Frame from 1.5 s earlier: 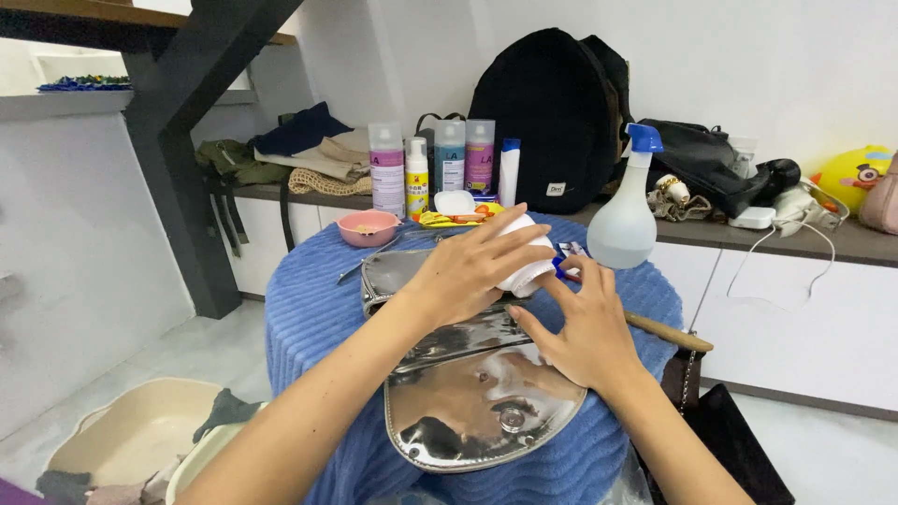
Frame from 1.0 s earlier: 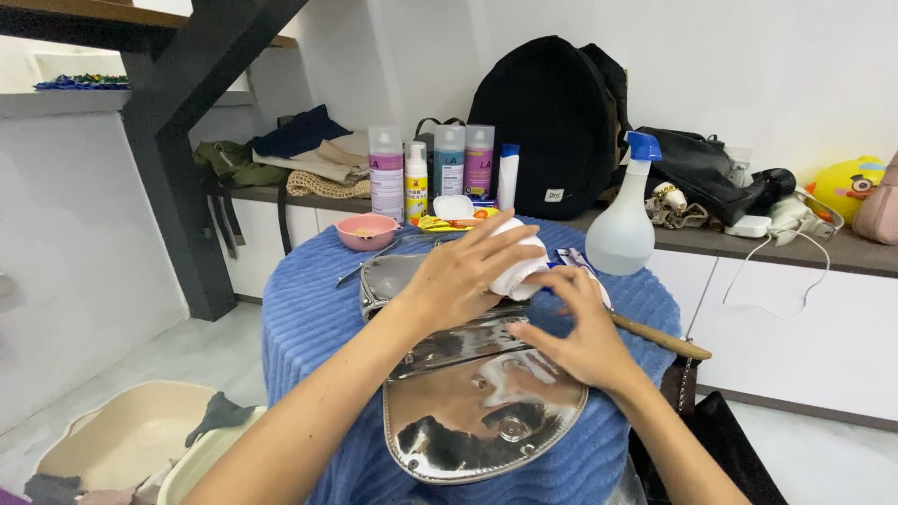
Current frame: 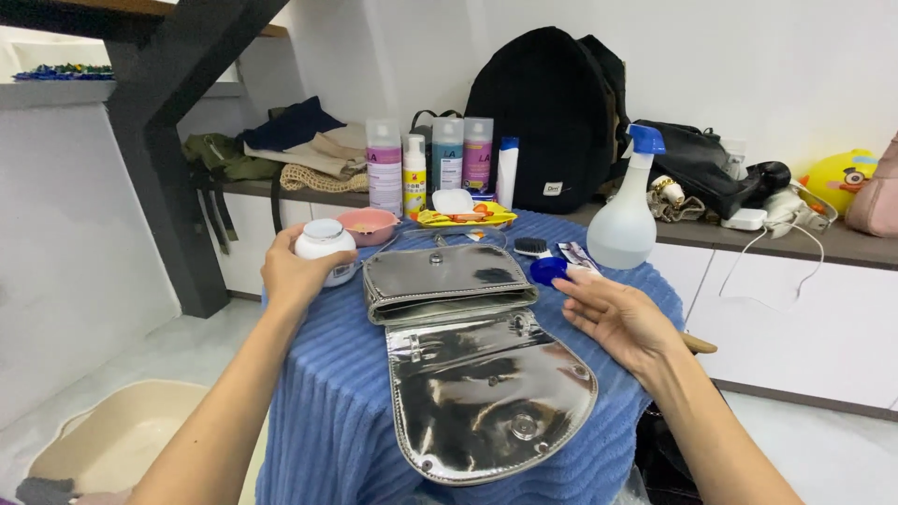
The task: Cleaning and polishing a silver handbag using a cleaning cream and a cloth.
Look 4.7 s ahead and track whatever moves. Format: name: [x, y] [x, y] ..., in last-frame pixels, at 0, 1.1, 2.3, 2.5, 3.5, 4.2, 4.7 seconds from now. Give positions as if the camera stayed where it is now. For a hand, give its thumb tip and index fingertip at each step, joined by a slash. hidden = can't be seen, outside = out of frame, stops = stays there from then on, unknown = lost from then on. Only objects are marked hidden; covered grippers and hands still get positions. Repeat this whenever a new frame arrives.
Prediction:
shiny silver handbag: [466, 349] [466, 349] [442, 255] [486, 257] [465, 264] stops
left hand: [356, 258]/[304, 230] [426, 286]/[414, 229] [453, 158]/[495, 123] [503, 204]/[529, 143] [512, 195]/[463, 176] [502, 192]/[452, 176] [506, 198]/[469, 173]
right hand: [574, 287]/[565, 275] [574, 290]/[571, 284] [571, 295]/[577, 281] [580, 279]/[578, 282] [519, 341]/[511, 326] [526, 346]/[510, 319] [528, 337]/[516, 329]

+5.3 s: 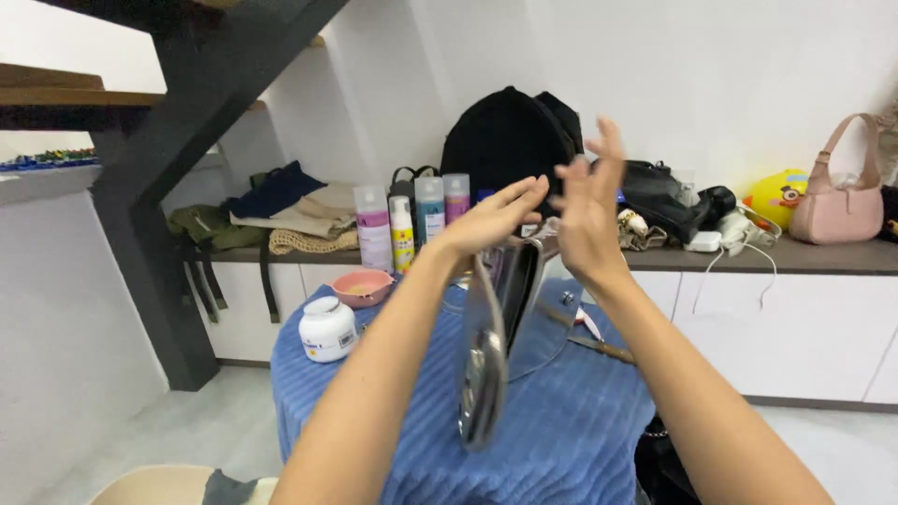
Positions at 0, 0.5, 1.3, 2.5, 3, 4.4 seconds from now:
shiny silver handbag: [511, 320] [511, 320] [485, 269] [496, 346] [475, 348] [476, 354]
left hand: [551, 177]/[535, 179] [493, 477]/[510, 471] [430, 175]/[452, 154] [459, 375]/[472, 309] [449, 367]/[467, 303] [449, 365]/[457, 306]
right hand: [583, 162]/[605, 125] [548, 164]/[562, 125] [598, 271]/[590, 267] [557, 314]/[573, 305] [546, 402]/[528, 352] [531, 399]/[543, 361]

